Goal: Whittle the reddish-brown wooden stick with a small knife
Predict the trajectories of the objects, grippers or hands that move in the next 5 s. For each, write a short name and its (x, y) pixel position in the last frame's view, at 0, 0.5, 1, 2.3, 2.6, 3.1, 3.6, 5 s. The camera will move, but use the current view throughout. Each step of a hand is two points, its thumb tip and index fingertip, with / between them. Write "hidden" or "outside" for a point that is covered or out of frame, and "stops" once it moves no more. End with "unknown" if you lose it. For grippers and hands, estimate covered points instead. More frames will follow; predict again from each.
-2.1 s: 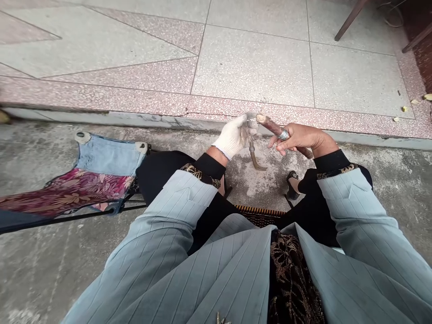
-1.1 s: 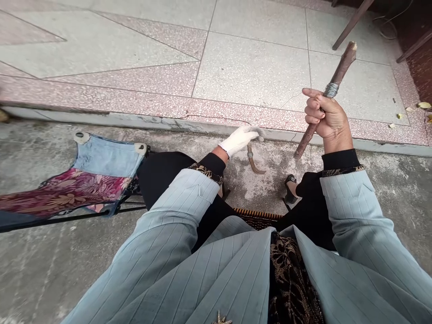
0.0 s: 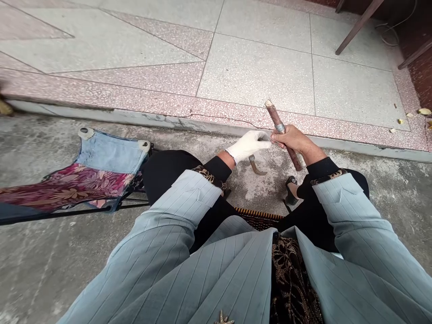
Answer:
reddish-brown wooden stick with wire wrapping: (283, 135) (284, 143) (300, 121) (290, 157) (295, 118) (296, 112) (291, 159) (296, 111)
small coil of thin gray wire: (265, 138) (266, 139) hidden (272, 138) (274, 137) (269, 131) (265, 137) (253, 121)
left hand: (272, 146)/(268, 146) (269, 146)/(266, 143) (249, 150)/(249, 147) (274, 145)/(274, 148) (279, 142)/(278, 147) (278, 137)/(274, 142) (272, 144)/(270, 147) (259, 124)/(261, 123)
right hand: (269, 139)/(274, 138) (268, 139)/(276, 139) (285, 123)/(289, 122) (288, 164)/(282, 163) (288, 115)/(287, 123) (294, 114)/(287, 116) (289, 162)/(286, 161) (300, 102)/(286, 107)

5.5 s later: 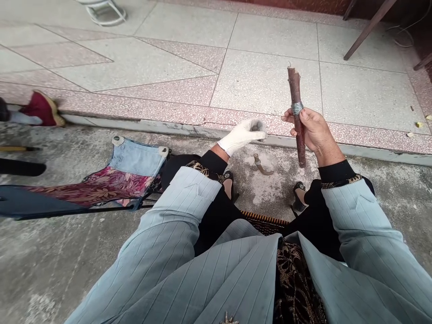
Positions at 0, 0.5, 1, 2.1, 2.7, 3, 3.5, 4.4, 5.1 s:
reddish-brown wooden stick with wire wrapping: (298, 117) (299, 116) (299, 115) (299, 111) (301, 109) (301, 108) (301, 108) (307, 121) (309, 141)
small coil of thin gray wire: (259, 130) (255, 124) (252, 134) (261, 127) (263, 133) (264, 131) (257, 138) (270, 146) (275, 148)
left hand: (269, 136)/(265, 134) (259, 129)/(261, 131) (256, 123)/(251, 127) (261, 134)/(268, 122) (268, 135)/(270, 128) (267, 133)/(271, 128) (261, 129)/(257, 132) (271, 146)/(274, 151) (279, 151)/(278, 156)
right hand: (303, 111)/(287, 111) (303, 109)/(288, 111) (303, 110)/(288, 112) (304, 104)/(288, 105) (306, 100)/(289, 102) (306, 100)/(289, 102) (306, 103)/(290, 104) (301, 105)/(297, 114) (301, 144)/(297, 149)

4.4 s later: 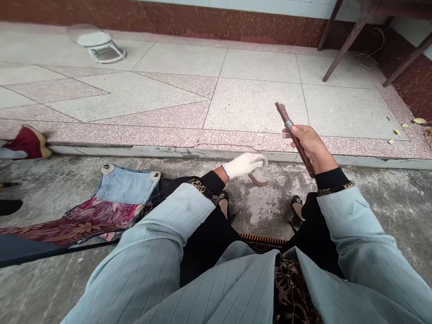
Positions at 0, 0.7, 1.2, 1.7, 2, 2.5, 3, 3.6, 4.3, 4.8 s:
reddish-brown wooden stick with wire wrapping: (295, 137) (298, 156) (302, 169) (290, 164) (302, 157) (293, 167) (308, 161) (296, 148) (285, 178) (306, 160)
small coil of thin gray wire: (263, 163) (268, 165) (273, 172) (272, 175) (276, 176) (269, 171) (275, 178) (274, 176) (267, 165) (272, 174)
left hand: (264, 163)/(268, 167) (272, 167)/(272, 172) (272, 174)/(271, 176) (279, 173)/(278, 181) (280, 177)/(278, 182) (278, 173)/(278, 176) (278, 180)/(277, 184) (281, 176)/(280, 182) (270, 166)/(270, 170) (278, 178)/(276, 181)
right hand: (288, 124)/(285, 131) (291, 160)/(288, 164) (284, 177)/(290, 179) (284, 168)/(288, 171) (285, 156)/(288, 159) (289, 171)/(283, 171) (288, 164)/(293, 165) (290, 147)/(292, 154) (284, 184)/(278, 184) (287, 162)/(291, 164)

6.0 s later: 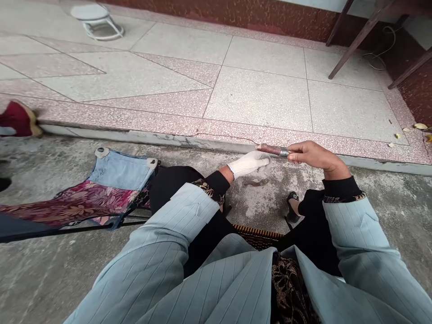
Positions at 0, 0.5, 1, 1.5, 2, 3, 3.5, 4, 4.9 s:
reddish-brown wooden stick with wire wrapping: (290, 154) (293, 177) (295, 141) (300, 175) (290, 149) (303, 153) (289, 145) (287, 155) (284, 173)
small coil of thin gray wire: (265, 161) (267, 168) (275, 176) (265, 161) (269, 166) (269, 163) (266, 159) (266, 161) (264, 155)
left hand: (271, 163)/(269, 168) (272, 173)/(268, 175) (279, 181)/(276, 186) (269, 165)/(267, 168) (276, 170)/(273, 175) (274, 167)/(271, 171) (271, 163)/(268, 167) (271, 166)/(267, 170) (267, 158)/(266, 162)
right hand: (286, 160)/(286, 163) (284, 186)/(288, 189) (289, 144)/(290, 149) (288, 183)/(292, 186) (286, 151)/(288, 156) (286, 153)/(289, 156) (286, 149)/(288, 155) unknown

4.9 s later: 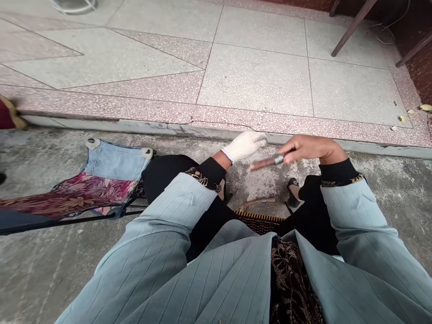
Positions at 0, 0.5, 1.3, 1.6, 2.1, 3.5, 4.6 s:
reddish-brown wooden stick with wire wrapping: (283, 158) (305, 157) (313, 154) (289, 143) (290, 125) (290, 126) (285, 121)
small coil of thin gray wire: (262, 141) (266, 152) (267, 154) (266, 153) (266, 147) hidden hidden
left hand: (265, 144)/(264, 148) (270, 158)/(266, 162) (274, 157)/(271, 163) (270, 151)/(271, 159) (265, 146)/(271, 145) (262, 134)/(265, 139) (257, 140)/(257, 136)
right hand: (284, 164)/(280, 167) (289, 165)/(291, 167) (292, 161)/(297, 161) (292, 146)/(283, 150) (292, 117)/(281, 125) (290, 113)/(282, 120) (289, 116)/(277, 120)

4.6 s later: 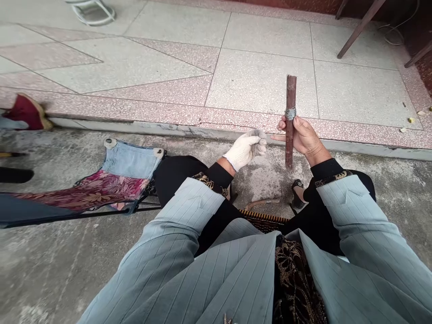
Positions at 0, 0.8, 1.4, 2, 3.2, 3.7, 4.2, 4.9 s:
reddish-brown wooden stick with wire wrapping: (290, 121) (280, 130) (289, 120) (287, 121) (284, 124) (296, 122) (306, 112) (343, 101)
left hand: (263, 140)/(263, 136) (266, 140)/(270, 143) (264, 135)/(267, 140) (266, 134)/(267, 142) (270, 134)/(270, 134) (244, 115)/(251, 130) (251, 116)/(254, 130) (260, 135)/(264, 140)
right hand: (295, 117)/(283, 120) (287, 130)/(276, 133) (293, 111)/(283, 118) (290, 114)/(281, 121) (290, 109)/(281, 115) (300, 104)/(291, 114) (309, 99)/(299, 108) (357, 85)/(344, 92)

